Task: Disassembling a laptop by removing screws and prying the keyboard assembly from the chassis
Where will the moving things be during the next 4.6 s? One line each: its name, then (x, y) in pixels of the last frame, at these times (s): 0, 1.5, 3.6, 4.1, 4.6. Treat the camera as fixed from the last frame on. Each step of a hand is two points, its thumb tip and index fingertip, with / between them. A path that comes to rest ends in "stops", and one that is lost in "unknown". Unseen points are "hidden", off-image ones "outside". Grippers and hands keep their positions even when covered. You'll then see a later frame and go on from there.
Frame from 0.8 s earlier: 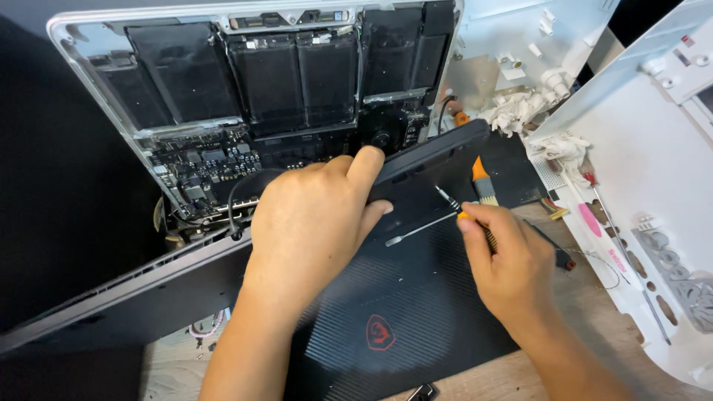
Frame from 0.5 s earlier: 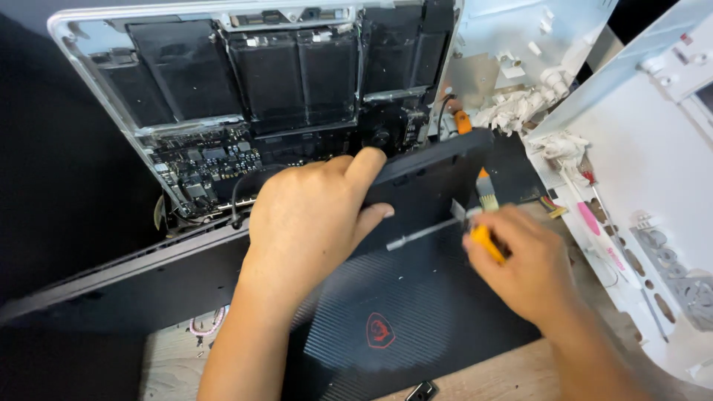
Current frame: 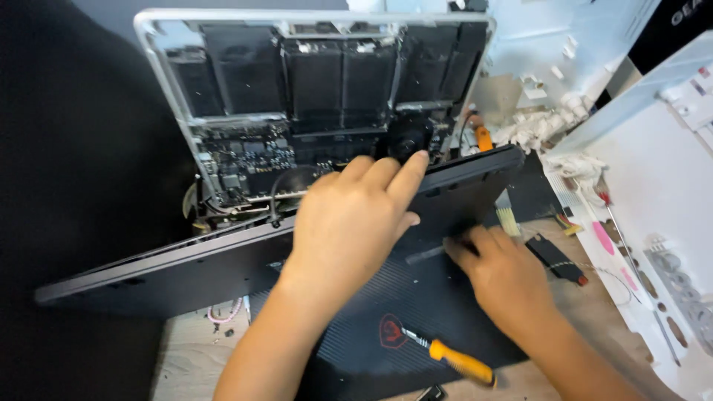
black and silver keyboard: (278, 247) (328, 247) (339, 283) (338, 289) (337, 294)
thin metal pry tool: (432, 253) (654, 157) (606, 273) (619, 291) (629, 307)
left hand: (412, 224)/(415, 162) (450, 222)/(433, 203) (465, 331)/(441, 311) unknown
right hand: (465, 266)/(453, 250) (598, 172)/(614, 170) (608, 304)/(622, 293) (650, 391)/(614, 362) (612, 329)/(637, 326)

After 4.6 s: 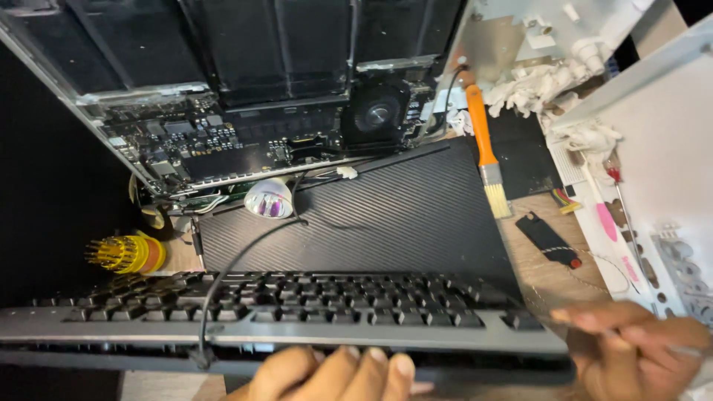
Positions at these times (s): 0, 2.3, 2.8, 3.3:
thin metal pry tool: (635, 339) (586, 337) (580, 309) (633, 196)
right hand: (607, 336)/(636, 336) (651, 351)/(587, 331) (599, 325)/(590, 308) (598, 190)/(585, 205)

